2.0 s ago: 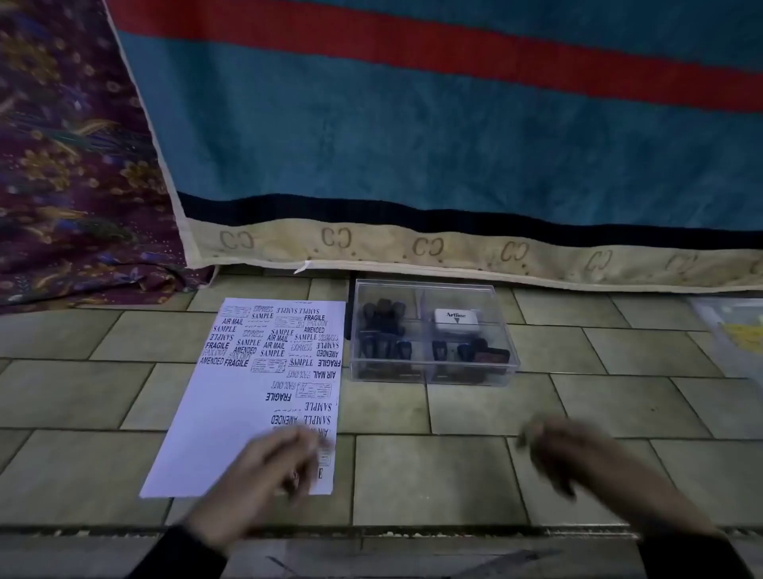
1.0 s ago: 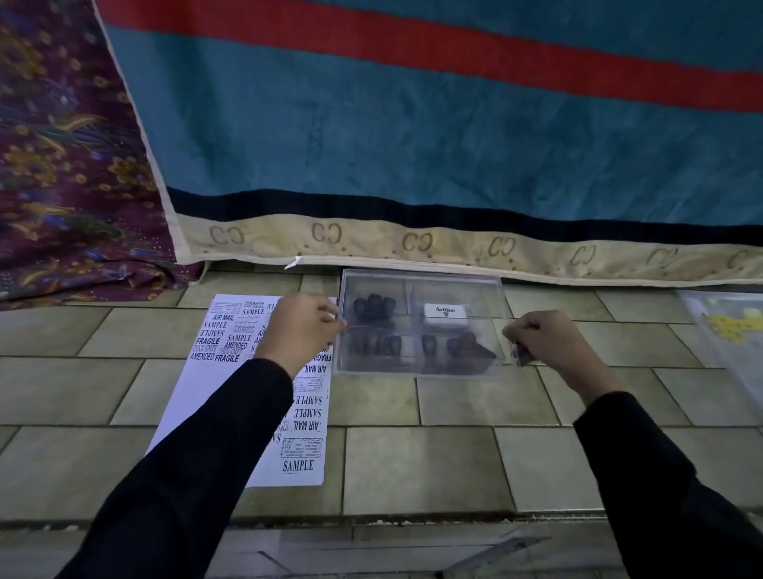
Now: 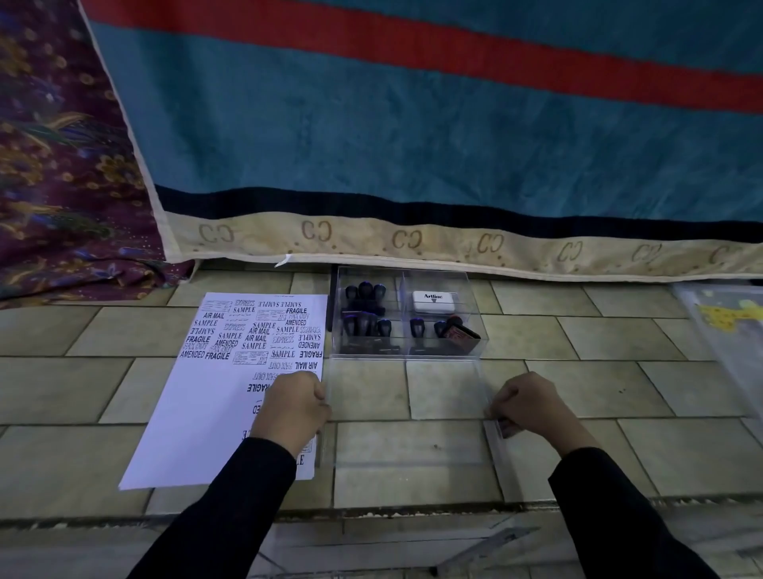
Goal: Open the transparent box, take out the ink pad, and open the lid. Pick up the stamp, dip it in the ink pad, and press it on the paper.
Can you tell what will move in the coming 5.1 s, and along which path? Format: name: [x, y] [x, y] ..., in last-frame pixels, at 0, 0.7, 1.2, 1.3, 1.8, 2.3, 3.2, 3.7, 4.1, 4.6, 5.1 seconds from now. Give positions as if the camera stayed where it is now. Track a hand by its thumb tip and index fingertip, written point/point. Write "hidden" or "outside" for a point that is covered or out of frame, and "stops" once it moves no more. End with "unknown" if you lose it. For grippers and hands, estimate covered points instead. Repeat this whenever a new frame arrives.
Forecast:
ink pad with white hinged lid: [433, 300] [427, 299] [422, 297] [425, 291] [374, 383] [365, 405] [356, 394] stops
black stamp with purple top: [365, 293] [365, 293] [365, 293] [365, 293] [365, 293] [365, 293] [365, 293] [365, 293] [365, 293] [358, 283] [365, 273]
left hand: [316, 410]/[320, 408] [299, 375]/[301, 364] [300, 373]/[305, 360] [300, 371]/[308, 358] [339, 387]/[330, 342] [358, 423]/[351, 373] [359, 427]/[336, 347] [360, 432]/[329, 341] [313, 377]/[335, 354] [310, 383]/[331, 365] [360, 420]/[339, 354]
right hand: [493, 420]/[498, 421] [441, 290]/[443, 294] [422, 298]/[435, 294] [428, 294]/[437, 281] [380, 373]/[379, 366] [369, 390]/[366, 377] [378, 354]/[374, 347] [386, 355]/[376, 359] [384, 278]/[375, 275] [363, 286]/[364, 275] [366, 286]/[367, 268]

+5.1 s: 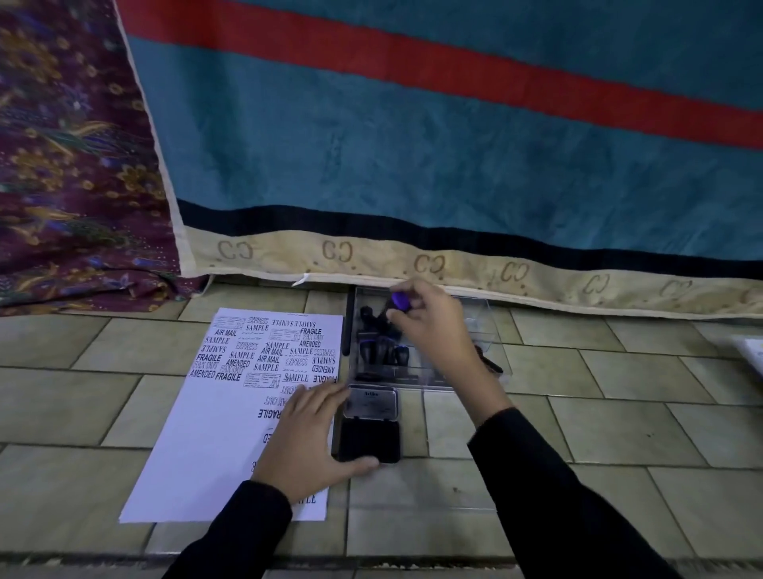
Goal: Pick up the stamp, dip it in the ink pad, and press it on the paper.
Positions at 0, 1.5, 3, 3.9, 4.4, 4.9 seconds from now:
black stamp with purple top: [396, 306] [363, 432] [246, 379] [241, 383] [449, 299] [451, 320]
left hand: [379, 458]/[356, 383] [362, 441]/[353, 386] [173, 405]/[183, 386] [174, 404]/[182, 386] [168, 399]/[181, 387] [167, 399]/[159, 372]
right hand: [389, 314]/[391, 294] [366, 456]/[358, 432] [245, 375]/[246, 363] [253, 380]/[249, 377] [451, 295]/[457, 285] [451, 314]/[453, 307]

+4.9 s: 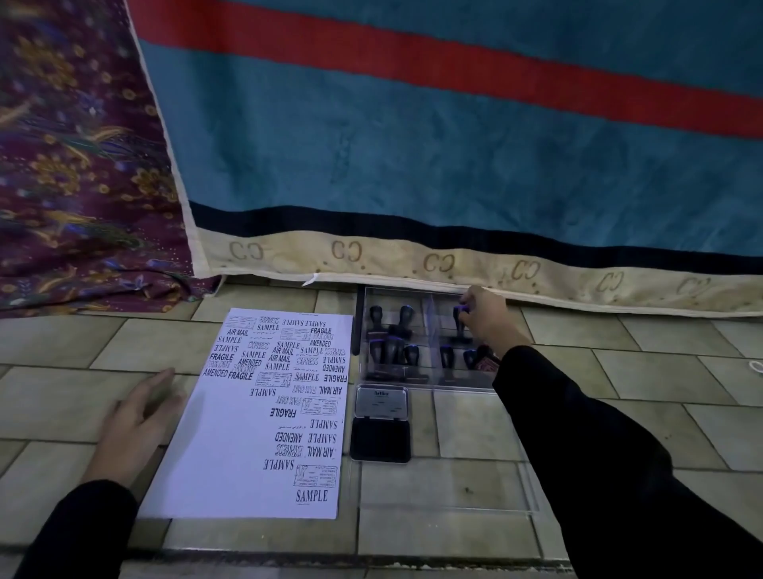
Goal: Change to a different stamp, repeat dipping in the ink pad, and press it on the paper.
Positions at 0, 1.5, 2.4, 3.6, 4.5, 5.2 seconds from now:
ink pad with white hinged lid: [381, 431] [379, 430] [369, 444] [380, 436] stops
black stamp with blue top: [405, 319] [409, 303] [383, 426] [310, 379] [255, 388] [248, 395]
left hand: [182, 397]/[174, 371] [388, 459]/[361, 381] [385, 459]/[358, 386] [184, 403]/[187, 387] [188, 406]/[195, 386] [187, 407]/[195, 385]
right hand: [462, 313]/[463, 306] [410, 296]/[410, 283] [377, 425]/[377, 408] [311, 365]/[309, 352] [256, 380]/[257, 374] [266, 382]/[262, 389]

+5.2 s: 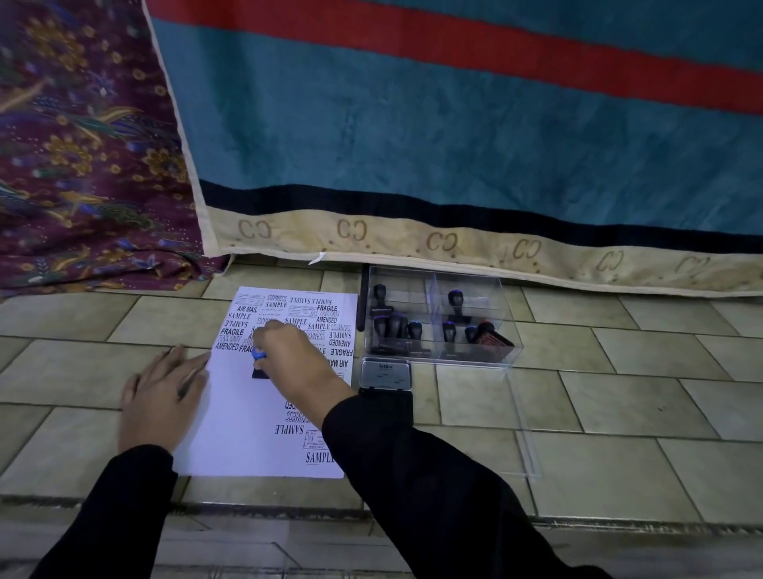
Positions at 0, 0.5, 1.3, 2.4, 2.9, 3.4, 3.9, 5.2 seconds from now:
ink pad with white hinged lid: [387, 390] [387, 390] [387, 390] [387, 390] [381, 394] [373, 398] [375, 399] [388, 395]
black stamp with blue top: [260, 362] [427, 270] [480, 299] stops
black stamp with labeled purple top: [380, 296] [380, 296] [380, 296] [384, 285] [384, 361] [388, 390] [390, 392] [271, 364]
left hand: [201, 377]/[207, 358] [195, 370]/[205, 356] [232, 370]/[231, 350] [390, 427]/[367, 353] [388, 426]/[367, 354] [388, 426]/[367, 353] [385, 416]/[369, 355] [212, 378]/[212, 360]
right hand: [276, 353]/[272, 359] [426, 272]/[429, 256] [484, 294]/[484, 292] [383, 282]/[385, 275] [379, 366]/[381, 348] [380, 393]/[382, 378] [384, 393]/[388, 382] [271, 359]/[271, 344]

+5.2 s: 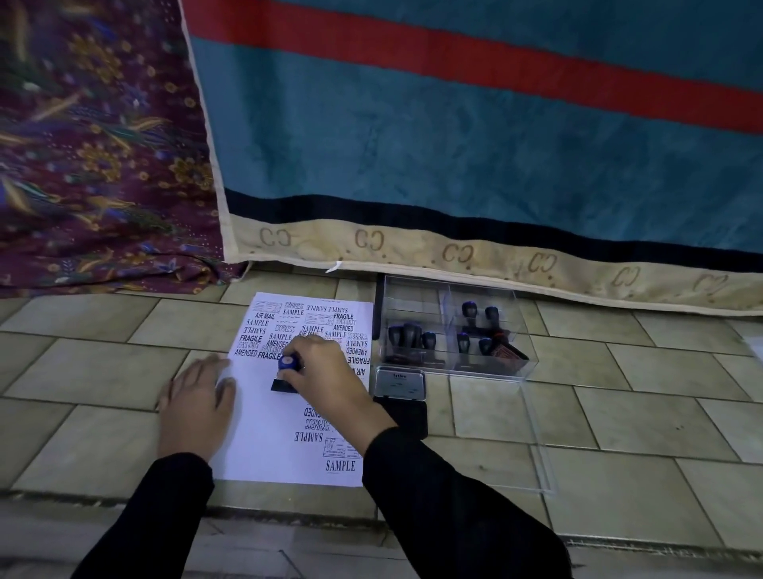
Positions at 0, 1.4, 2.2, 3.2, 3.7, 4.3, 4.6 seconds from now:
ink pad with white hinged lid: [403, 406] [403, 406] [403, 406] [403, 406] [403, 406] [389, 413] [389, 414]
black stamp with labeled purple top: [286, 371] [307, 342] [489, 309] [480, 311] stops
black stamp with indigo top: [407, 334] [407, 334] [407, 334] [407, 326] [420, 329] [401, 402] [402, 406]
left hand: [226, 384]/[226, 365] [225, 384]/[222, 369] [230, 383]/[218, 368] [405, 439]/[374, 365] stops
right hand: [285, 366]/[285, 351] [311, 339]/[312, 332] [490, 303]/[492, 302] [401, 326]/[408, 329] [417, 329]/[417, 313] [393, 403]/[390, 382] [396, 409]/[392, 389]

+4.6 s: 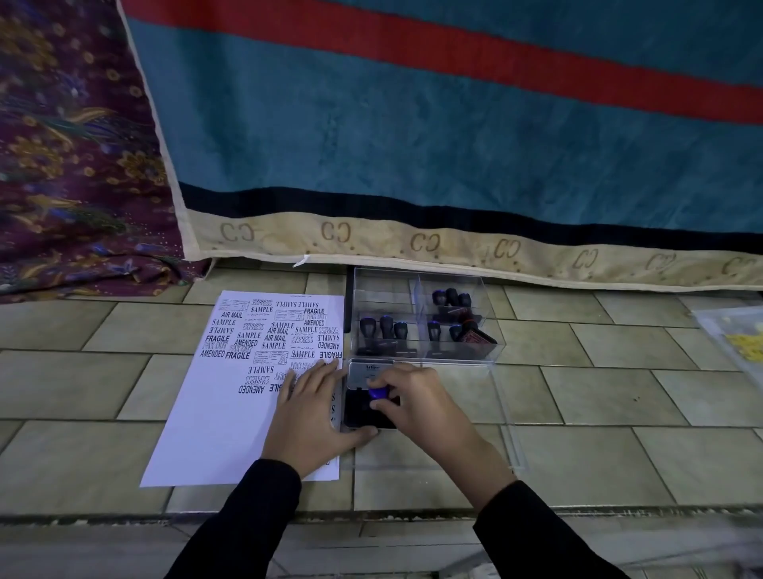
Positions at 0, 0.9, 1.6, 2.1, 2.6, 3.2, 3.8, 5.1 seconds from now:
black stamp with indigo top: [377, 396] [319, 372] [254, 381] [254, 387] [266, 369] [399, 295] hidden [391, 300]
black stamp with violet top: [367, 330] [367, 330] [367, 330] [367, 330] [367, 330] [367, 330] [367, 330] [381, 373]
left hand: [378, 427]/[349, 362] [201, 391]/[200, 366] [201, 395]/[200, 373] [202, 395]/[200, 374] [203, 395]/[202, 373] [203, 389]/[198, 368] [368, 404]/[339, 351] [381, 426]/[351, 360]
right hand: [372, 399]/[368, 379] [322, 373]/[317, 352] [256, 379]/[250, 365] [259, 385]/[253, 373] [274, 365]/[267, 346] [400, 290]/[401, 283] [378, 298]/[371, 301] [373, 383]/[372, 356]

